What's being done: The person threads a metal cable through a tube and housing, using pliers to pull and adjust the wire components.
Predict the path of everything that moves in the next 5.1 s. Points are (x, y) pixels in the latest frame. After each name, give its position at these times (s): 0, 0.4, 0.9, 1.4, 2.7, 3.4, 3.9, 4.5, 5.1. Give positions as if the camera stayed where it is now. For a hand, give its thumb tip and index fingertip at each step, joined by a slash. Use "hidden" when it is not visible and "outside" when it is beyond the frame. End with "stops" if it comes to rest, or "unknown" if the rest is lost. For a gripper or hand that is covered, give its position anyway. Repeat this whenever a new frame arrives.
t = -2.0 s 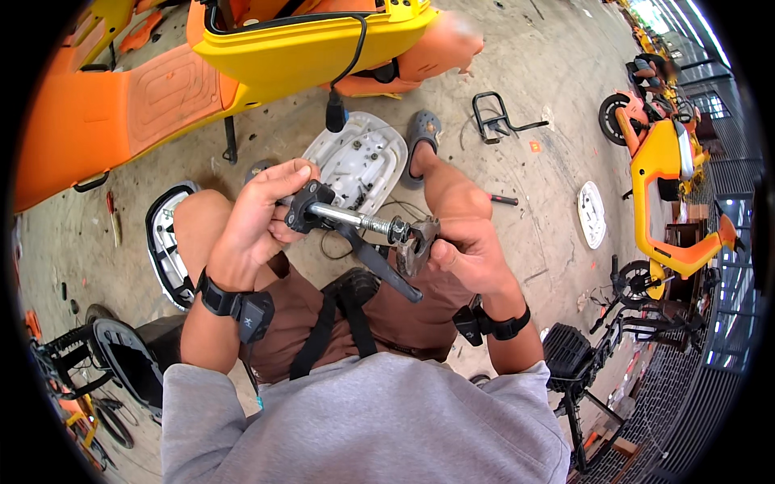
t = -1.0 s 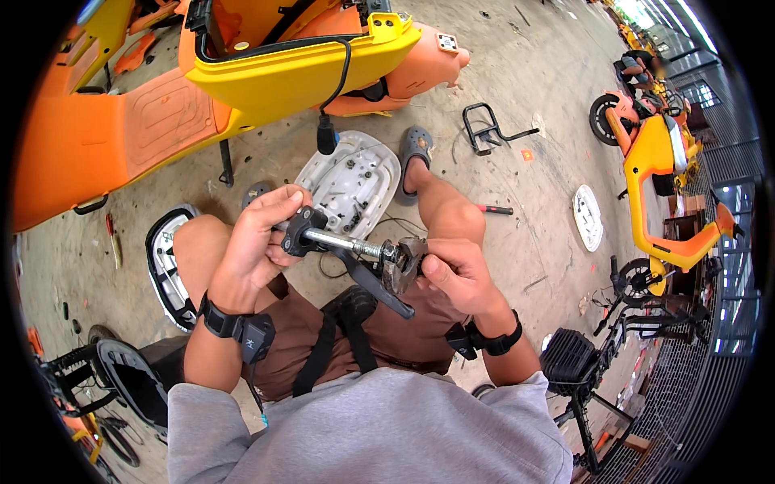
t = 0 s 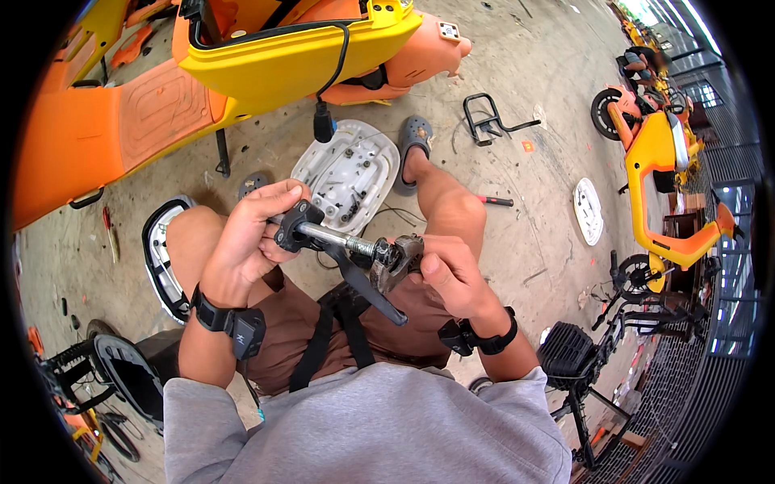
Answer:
black brake lever assembly with metal shaft: (323, 238) (325, 240) (326, 232) (334, 233) (383, 169) (384, 173) (376, 173) (367, 170) (364, 164)
adjustable wrench: (402, 260) (401, 263) (400, 251) (409, 257) (433, 164) (436, 172) (428, 170) (428, 160) (417, 152)
left hand: (296, 187)/(301, 199) (295, 186)/(300, 201) (281, 174)/(288, 191) (299, 183)/(307, 208) (392, 172)/(379, 158) (389, 179)/(376, 163) (376, 176)/(371, 164) (365, 174)/(358, 176) (363, 170)/(353, 164)
right hand: (411, 258)/(424, 274) (415, 254)/(417, 268) (413, 246)/(406, 262) (433, 248)/(430, 269) (451, 156)/(428, 180) (453, 163)/(435, 186) (447, 160)/(427, 185) (425, 174)/(420, 131) (413, 162)/(414, 133)

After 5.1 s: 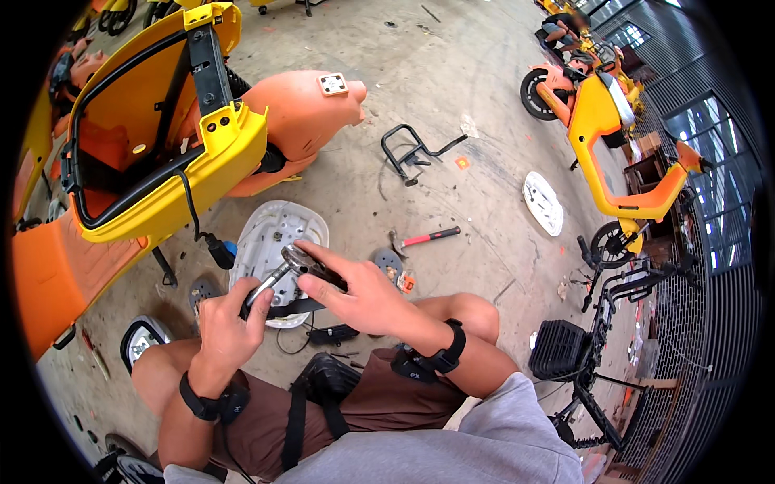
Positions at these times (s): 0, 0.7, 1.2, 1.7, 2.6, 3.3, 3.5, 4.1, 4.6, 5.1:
black brake lever assembly with metal shaft: (268, 288) (265, 296) (272, 295) (285, 305) (289, 340) (287, 309) (287, 287) (282, 311) (301, 331) (297, 283)
adjustable wrench: (310, 266) (309, 275) (324, 264) (320, 281) (312, 318) (311, 291) (305, 272) (309, 279) (313, 308) (312, 266)
left hand: (267, 296)/(258, 290) (268, 308)/(256, 289) (271, 311)/(262, 298) (289, 322)/(278, 316) (282, 344)/(297, 358) (289, 320)/(279, 315) (288, 306)/(273, 306) (288, 298)/(306, 318) (297, 331)/(307, 354) (302, 293)/(296, 299)
right hand: (305, 284)/(304, 241) (304, 298)/(302, 240) (310, 291)/(312, 232) (314, 310)/(305, 246) (316, 346)/(287, 281) (307, 319)/(293, 268) (297, 289)/(296, 257) (309, 293)/(298, 258) (320, 327)/(288, 279) (305, 276)/(304, 252)

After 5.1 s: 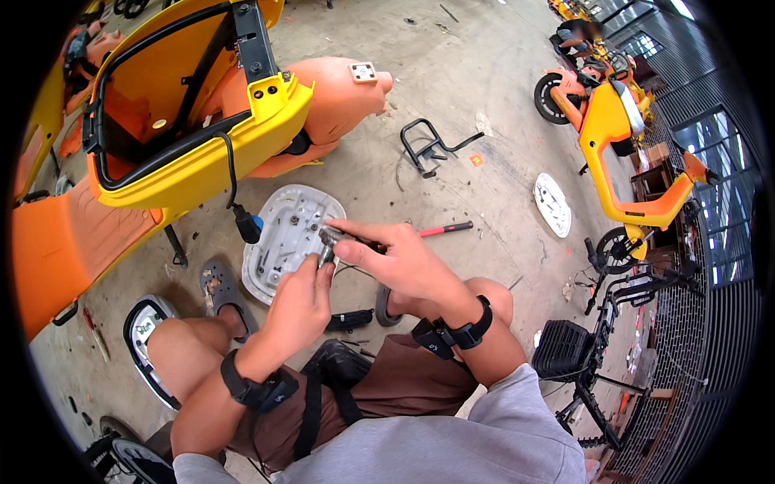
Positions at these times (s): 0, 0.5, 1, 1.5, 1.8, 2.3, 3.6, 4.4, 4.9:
black brake lever assembly with metal shaft: (325, 259) (352, 259) (374, 266) (361, 256) (355, 239) (349, 258) (325, 280) (332, 294) (333, 297)
adjustable wrench: (345, 240) (369, 230) (398, 243) (380, 240) (374, 226) (375, 245) (359, 279) (370, 292) (371, 295)
left hand: (330, 268)/(322, 275) (353, 254)/(371, 282) (369, 267)/(374, 310) (365, 262)/(362, 289) (360, 250)/(346, 270) (371, 272)/(353, 283) (372, 316)/(336, 259) (369, 327)/(362, 256) (372, 333)/(369, 261)
right hand: (340, 248)/(335, 227) (376, 236)/(358, 217) (418, 247)/(368, 228) (390, 253)/(368, 220) (370, 227)/(369, 235) (374, 263)/(361, 220) (371, 269)/(352, 243) (378, 277)/(353, 250) (380, 282)/(357, 258)

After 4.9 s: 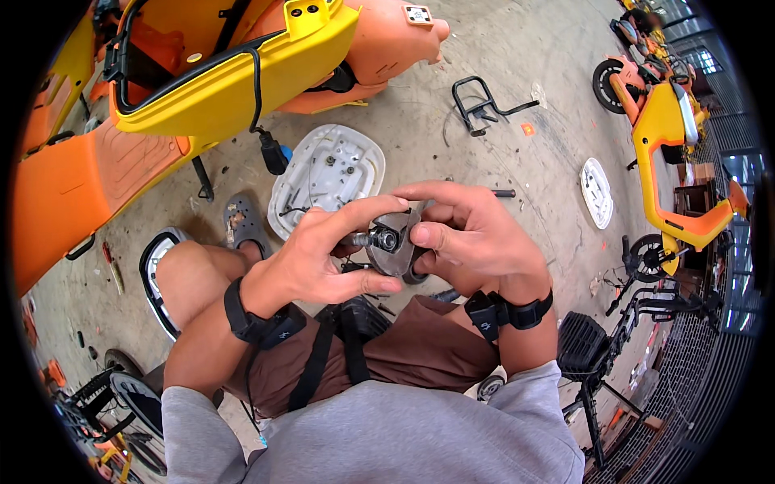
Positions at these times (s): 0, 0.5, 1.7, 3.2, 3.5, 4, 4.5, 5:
black brake lever assembly with metal shaft: (356, 241) (355, 240) (355, 213) (319, 224) (323, 225) (310, 200) (318, 204) (339, 183)
adjustable wrench: (400, 244) (398, 245) (405, 202) (376, 239) (371, 247) (371, 260) (372, 254) (392, 224)
left hand: (394, 289)/(404, 204) (392, 288)/(398, 202) (386, 224)/(366, 216) (318, 144)/(289, 174) (329, 162)/(299, 185) (358, 210)/(331, 219) (365, 221)/(340, 227) (364, 231)/(360, 201)
right hand: (412, 231)/(391, 201) (413, 236)/(389, 197) (425, 206)/(408, 167) (347, 208)/(339, 218) (342, 204)/(332, 228) (334, 220)/(325, 236) (344, 217)/(337, 232) (359, 193)/(353, 208)

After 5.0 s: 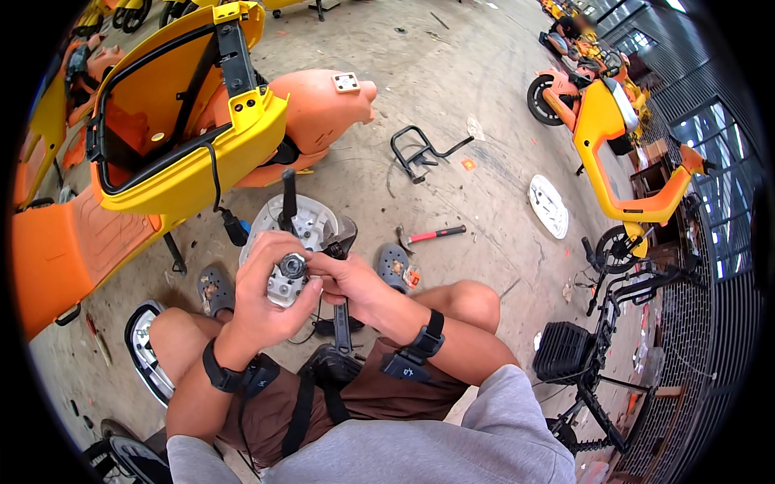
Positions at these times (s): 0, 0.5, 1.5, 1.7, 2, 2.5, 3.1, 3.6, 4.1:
black brake lever assembly with metal shaft: (289, 247) (325, 237) (321, 246) (322, 247) (320, 245) (315, 251) (312, 249) (300, 248) (305, 244)
adjustable wrench: (340, 276) (359, 262) (356, 258) (358, 255) (357, 253) (352, 251) (349, 245) (340, 245) (342, 243)
left hand: (313, 283)/(304, 259) (306, 254)/(297, 233) (307, 253)/(311, 236) (308, 255)/(311, 237) (309, 258)/(310, 238) (304, 263)/(306, 243) (303, 262)/(302, 239) (295, 262)/(293, 241) (299, 254)/(294, 239)
right hand: (308, 253)/(306, 267) (332, 239)/(335, 251) (335, 233)/(338, 253) (337, 230)/(339, 255) (333, 230)/(335, 257) (327, 234)/(336, 259) (322, 233)/(324, 257) (314, 240)/(309, 258) (315, 237)/(312, 256)

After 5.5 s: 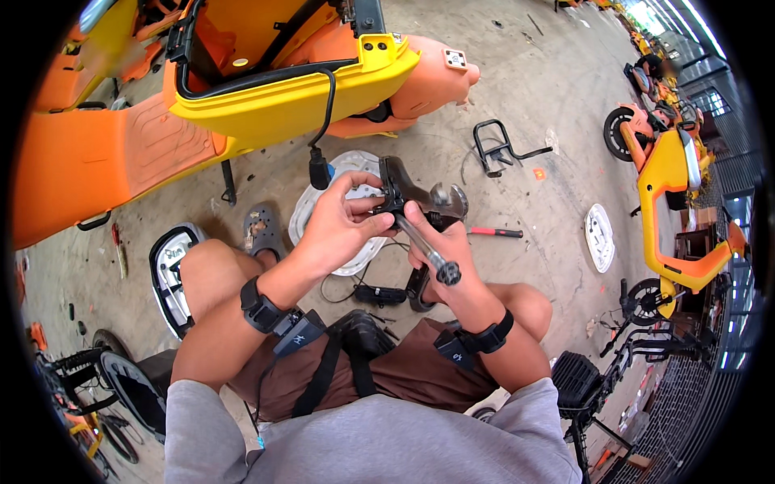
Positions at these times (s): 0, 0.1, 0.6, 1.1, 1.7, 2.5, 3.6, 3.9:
black brake lever assembly with metal shaft: (398, 209) (402, 208) (415, 211) (406, 219) (395, 219) (385, 217) (380, 193) (381, 194)
left hand: (391, 216)/(381, 184) (391, 217)/(380, 178) (404, 214)/(381, 161) (413, 204)/(376, 171) (402, 203)/(379, 165) (390, 211)/(379, 163) (376, 191)/(366, 187) (377, 196)/(366, 186)
right hand: (411, 206)/(402, 200) (412, 207)/(403, 198) (415, 214)/(412, 199) (410, 210)/(403, 202) (410, 215)/(405, 200) (405, 217)/(402, 199) (388, 223)/(411, 199) (384, 224)/(404, 203)

